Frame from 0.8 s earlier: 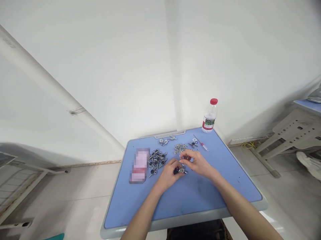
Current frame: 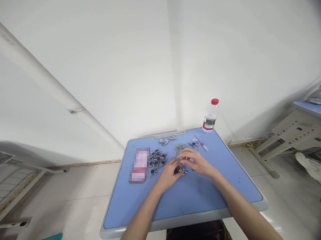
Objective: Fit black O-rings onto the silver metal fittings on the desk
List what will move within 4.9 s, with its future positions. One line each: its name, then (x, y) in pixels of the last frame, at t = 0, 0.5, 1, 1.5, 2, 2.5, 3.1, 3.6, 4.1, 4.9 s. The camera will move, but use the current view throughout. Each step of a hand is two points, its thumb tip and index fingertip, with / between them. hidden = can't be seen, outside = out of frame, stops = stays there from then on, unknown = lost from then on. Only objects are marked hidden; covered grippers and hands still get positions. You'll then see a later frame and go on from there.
right hand: (182, 160)/(177, 160) (184, 161)/(176, 158) (183, 160)/(183, 158) (182, 161)/(184, 161) (182, 162)/(184, 162) (185, 158)/(178, 155) (184, 159)/(175, 156) (184, 159)/(177, 155) (183, 160)/(176, 156) (185, 159)/(179, 148)

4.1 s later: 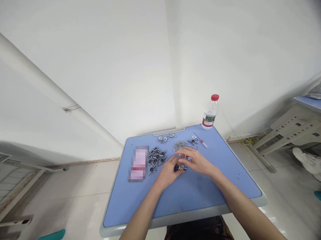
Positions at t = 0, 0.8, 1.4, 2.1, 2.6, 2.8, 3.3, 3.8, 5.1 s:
small screwdriver with clear and red handle: (181, 159) (181, 158) (180, 157) (181, 158) (181, 154) (183, 157) hidden hidden (194, 148)
right hand: (182, 158)/(175, 154) (185, 157)/(178, 145) (184, 158)/(176, 149) (183, 160)/(174, 152) (187, 154)/(179, 149) (185, 160)/(182, 162) (186, 164)/(185, 166) (186, 165)/(185, 168) (193, 142)/(190, 146)

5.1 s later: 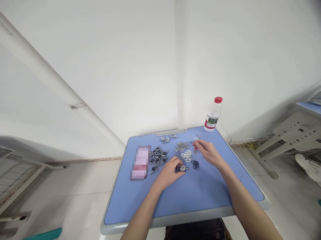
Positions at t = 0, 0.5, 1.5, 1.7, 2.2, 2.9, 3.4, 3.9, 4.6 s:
small screwdriver with clear and red handle: (196, 149) (184, 159) (183, 162) hidden hidden hidden (180, 162) hidden hidden
right hand: (196, 143)/(193, 147) (185, 152)/(184, 159) (181, 162)/(179, 164) (180, 162)/(178, 165) (179, 164)/(174, 164) (178, 165)/(171, 164) (180, 160)/(173, 155) stops

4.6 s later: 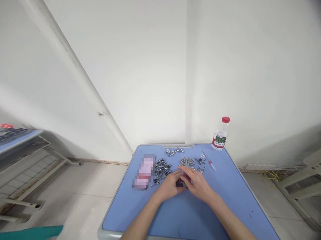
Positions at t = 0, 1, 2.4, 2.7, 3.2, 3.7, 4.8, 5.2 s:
right hand: (184, 177)/(178, 169) (185, 176)/(177, 170) (185, 179)/(181, 184) (185, 176)/(180, 175) (183, 178)/(178, 175) (185, 176)/(178, 171) (186, 177)/(178, 168) (189, 173)/(182, 163)

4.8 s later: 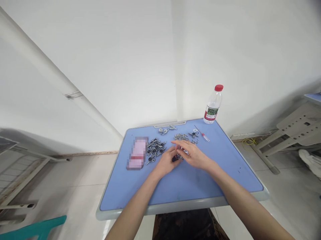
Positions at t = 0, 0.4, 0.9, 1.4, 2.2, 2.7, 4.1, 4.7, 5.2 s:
small screwdriver with clear and red handle: (179, 151) (179, 146) hidden hidden (186, 151) (178, 150) (175, 152) (176, 151) (177, 150)
right hand: (180, 150)/(171, 142) (183, 146)/(175, 137) (181, 157)/(180, 160) (182, 157)/(181, 159) (184, 140)/(182, 148) (178, 146)/(178, 151) (175, 152)/(171, 150) (176, 150)/(169, 147) (178, 148)/(170, 143)

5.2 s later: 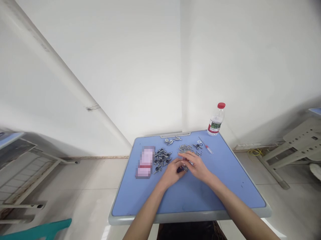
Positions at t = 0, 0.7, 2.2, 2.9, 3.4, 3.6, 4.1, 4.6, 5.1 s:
small screwdriver with clear and red handle: (184, 162) (184, 160) hidden (200, 154) (200, 154) (199, 154) hidden hidden hidden
silver metal ring: hidden hidden hidden (186, 168) (184, 166) (182, 165) (182, 162) (203, 143) (200, 141)
left hand: (185, 171)/(188, 167) (185, 172)/(187, 169) (183, 172)/(187, 170) (185, 171)/(188, 168) (183, 169)/(186, 166) (182, 167)/(183, 165) (180, 166)/(184, 163) (180, 165)/(183, 161) (184, 172)/(187, 165)
right hand: (184, 160)/(178, 155) (187, 158)/(181, 151) (187, 168)/(186, 171) (201, 152)/(199, 154) (200, 153)/(199, 155) (200, 152)/(198, 154) (184, 162)/(184, 164) (205, 143)/(204, 146) (196, 153)/(196, 156)

